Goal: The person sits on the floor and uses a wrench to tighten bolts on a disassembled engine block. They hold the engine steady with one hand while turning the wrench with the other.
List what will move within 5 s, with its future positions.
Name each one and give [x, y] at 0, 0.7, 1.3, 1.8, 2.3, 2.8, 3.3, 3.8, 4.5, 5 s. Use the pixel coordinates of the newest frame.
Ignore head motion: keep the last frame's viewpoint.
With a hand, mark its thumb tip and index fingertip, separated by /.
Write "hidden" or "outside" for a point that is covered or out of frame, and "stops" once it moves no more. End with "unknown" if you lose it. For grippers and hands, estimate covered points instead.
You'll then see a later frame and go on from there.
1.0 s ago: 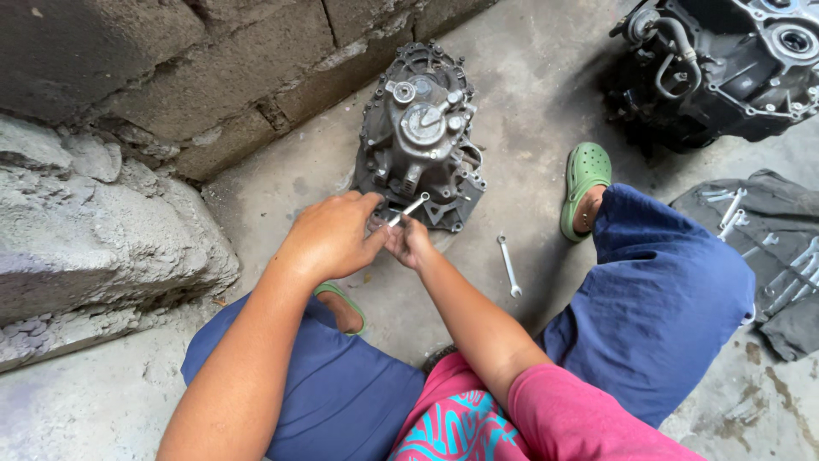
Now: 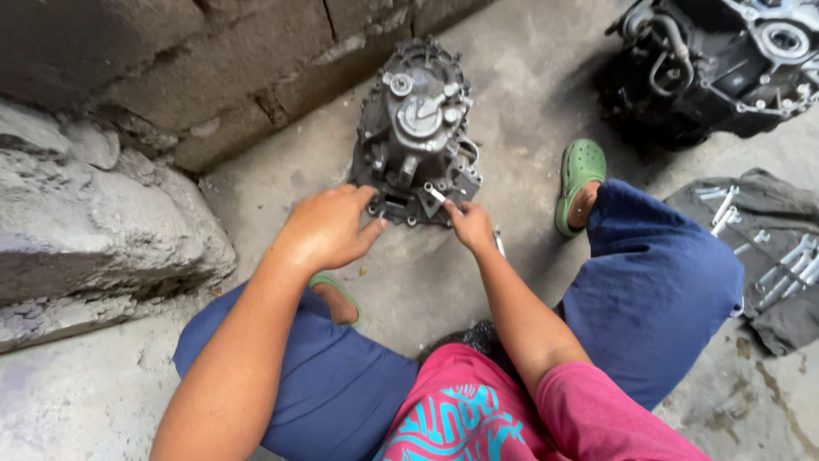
silver combination wrench: [443, 200] [397, 206] [444, 198] [409, 217] [399, 208] [439, 203] [437, 213] [434, 204] [410, 217] [426, 224]
right hand: [443, 202]/[451, 213] [393, 198]/[380, 197] [452, 200]/[461, 205] [404, 220]/[397, 220] [395, 200]/[380, 201] [433, 202]/[445, 214] [439, 215]/[439, 229] [433, 219]/[419, 213] [416, 203]/[400, 209] [423, 204]/[414, 221]

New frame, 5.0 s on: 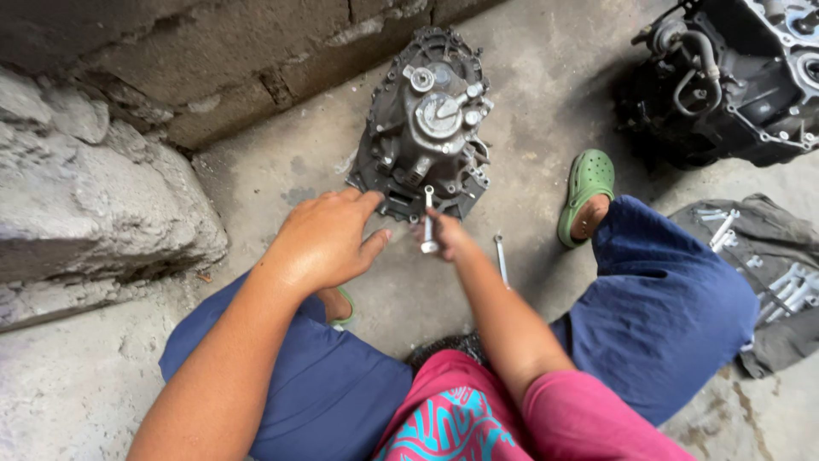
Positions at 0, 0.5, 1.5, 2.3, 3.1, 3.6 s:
silver combination wrench: [429, 220] [437, 214] [438, 205] [407, 206] [444, 203] [406, 201]
left hand: [384, 237]/[374, 202] [391, 234]/[378, 205] [391, 228]/[382, 195] [390, 223]/[381, 193] [390, 216]/[378, 186] [389, 224]/[381, 191]
right hand: [427, 200]/[416, 217] [438, 209]/[433, 223] [433, 203]/[427, 209] [408, 194]/[395, 195] [437, 197]/[439, 213] [408, 188]/[388, 191]

